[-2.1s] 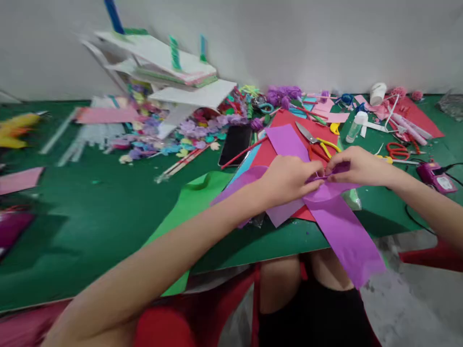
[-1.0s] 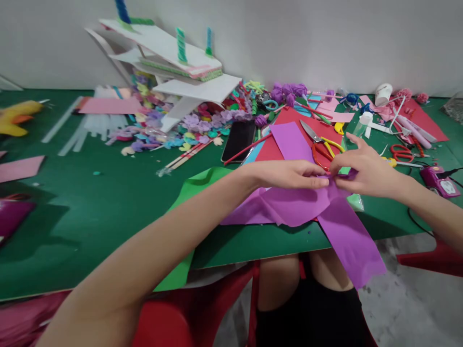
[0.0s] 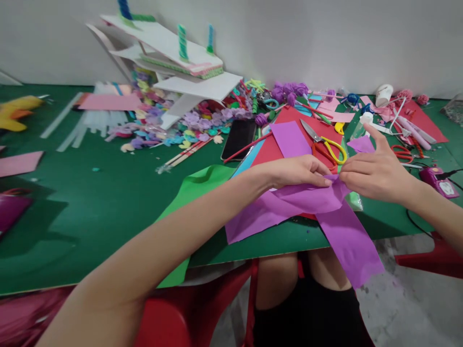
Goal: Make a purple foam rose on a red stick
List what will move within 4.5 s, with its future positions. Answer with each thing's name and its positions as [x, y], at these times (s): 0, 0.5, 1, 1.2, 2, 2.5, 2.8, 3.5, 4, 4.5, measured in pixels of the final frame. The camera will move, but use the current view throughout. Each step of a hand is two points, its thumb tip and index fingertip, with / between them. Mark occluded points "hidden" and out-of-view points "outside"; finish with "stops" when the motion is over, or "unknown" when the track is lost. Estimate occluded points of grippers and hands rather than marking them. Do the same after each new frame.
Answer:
purple foam strip with a twisted edge: [310, 200] [307, 205] [307, 203] [308, 200] [283, 181] [275, 174] [271, 176] [280, 181] [284, 184] [297, 192]
left hand: [333, 188]/[335, 191] [333, 194]/[330, 195] [332, 191]/[323, 194] [332, 189]/[324, 194] [320, 174]/[317, 179] [330, 191]/[334, 183] [321, 179]/[323, 176] [333, 190]/[325, 191] [318, 175]/[309, 178] [315, 183]/[305, 192]
right hand: [345, 174]/[342, 186] [345, 183]/[342, 195] [342, 177]/[345, 190] [343, 176]/[345, 188] [334, 177]/[333, 180] [332, 184]/[328, 184] [343, 188]/[337, 186] [330, 195]/[322, 189] [330, 182]/[326, 182] [336, 182]/[338, 186]

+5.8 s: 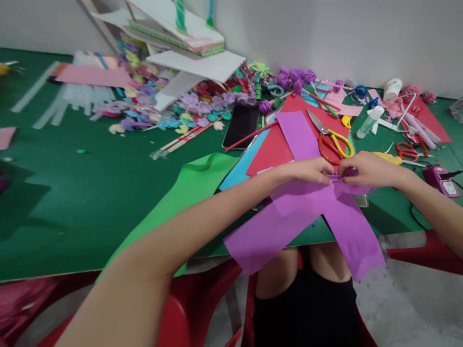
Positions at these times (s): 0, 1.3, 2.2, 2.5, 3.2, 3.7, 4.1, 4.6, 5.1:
purple foam strip with a twisted edge: [304, 204] [313, 202] [299, 191] [289, 178] [291, 183] [289, 186] [300, 192] stops
left hand: [329, 184]/[330, 187] [334, 187]/[332, 186] [330, 169]/[330, 173] [341, 178]/[343, 177] [323, 182]/[323, 183] [323, 169]/[324, 172] [326, 167]/[323, 165] [325, 170]/[327, 167] [325, 176]/[326, 173]
right hand: [342, 180]/[341, 180] [347, 174]/[340, 175] [342, 172]/[339, 179] [343, 170]/[334, 182] [368, 181]/[361, 177] [351, 178]/[329, 168] [340, 171]/[337, 174] [336, 171]/[330, 171] [331, 171]/[330, 174]

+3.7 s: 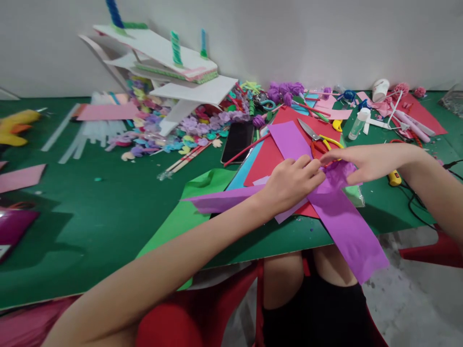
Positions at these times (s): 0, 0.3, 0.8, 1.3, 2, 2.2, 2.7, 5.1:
purple foam strip with a twisted edge: [282, 193] [294, 198] [296, 199] [296, 198] [303, 199] [306, 198] [311, 202] [321, 198]
right hand: [341, 179]/[319, 172] [331, 173]/[328, 176] [327, 174]/[321, 174] [321, 175]/[321, 178] [331, 176]/[328, 183] [331, 177]/[328, 185] [332, 182]/[330, 197] unknown

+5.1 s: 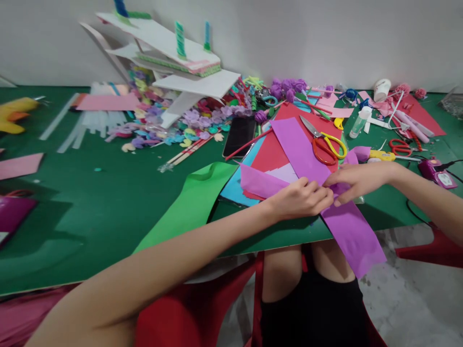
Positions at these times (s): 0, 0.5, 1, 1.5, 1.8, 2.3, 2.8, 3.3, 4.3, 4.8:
purple foam strip with a twisted edge: [322, 193] [318, 182] [325, 184] [325, 189] [322, 192] [319, 193] [320, 195] [321, 201] [326, 180] [329, 183]
left hand: [327, 196]/[327, 192] [323, 181]/[319, 183] [319, 182]/[317, 184] [319, 180]/[316, 180] [319, 182]/[318, 187] [313, 191]/[324, 194] [322, 186]/[321, 197] [323, 197]/[322, 201] [322, 182]/[325, 175] [321, 190]/[321, 184]

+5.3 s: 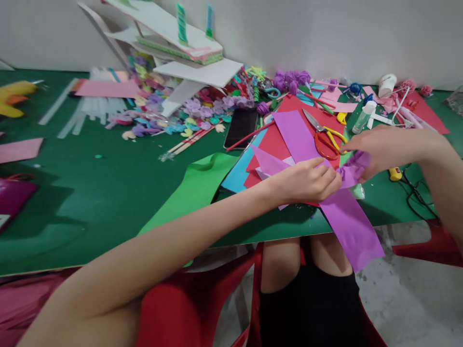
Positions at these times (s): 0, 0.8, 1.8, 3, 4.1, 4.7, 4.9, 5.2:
purple foam strip with a twisted edge: [342, 176] [332, 188] [337, 173] [330, 189] [339, 182] [350, 187] [350, 188] [349, 191]
left hand: [335, 182]/[332, 182] [319, 181]/[318, 186] unknown
right hand: [355, 183]/[340, 158] [329, 183]/[328, 183] [334, 174]/[332, 175] [332, 179]/[332, 188] [331, 172]/[329, 177] [336, 181]/[338, 185] [334, 178]/[335, 188] [350, 186]/[341, 184]

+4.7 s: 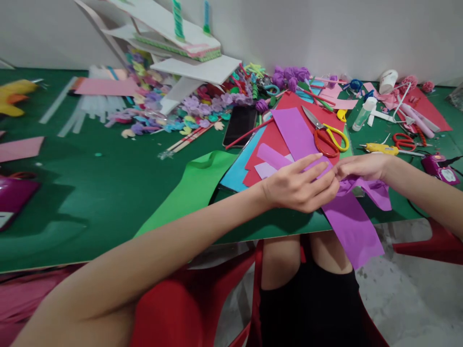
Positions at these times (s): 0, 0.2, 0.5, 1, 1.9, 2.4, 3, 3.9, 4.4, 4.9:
left hand: [331, 190]/[337, 187] [330, 187]/[334, 185] [322, 184]/[319, 183] [326, 183]/[325, 181] [316, 176]/[312, 185] [319, 183]/[312, 192] [318, 189]/[317, 191] [323, 180]/[319, 188] [316, 175]/[318, 177] [324, 180]/[328, 177]
right hand: [335, 179]/[337, 183] [333, 175]/[334, 185] [349, 183]/[340, 181] [366, 180]/[360, 172] [327, 174]/[325, 174] [325, 185]/[327, 184] [331, 176]/[325, 181] [329, 173]/[325, 180] [326, 174]/[324, 183] [331, 167]/[324, 182]

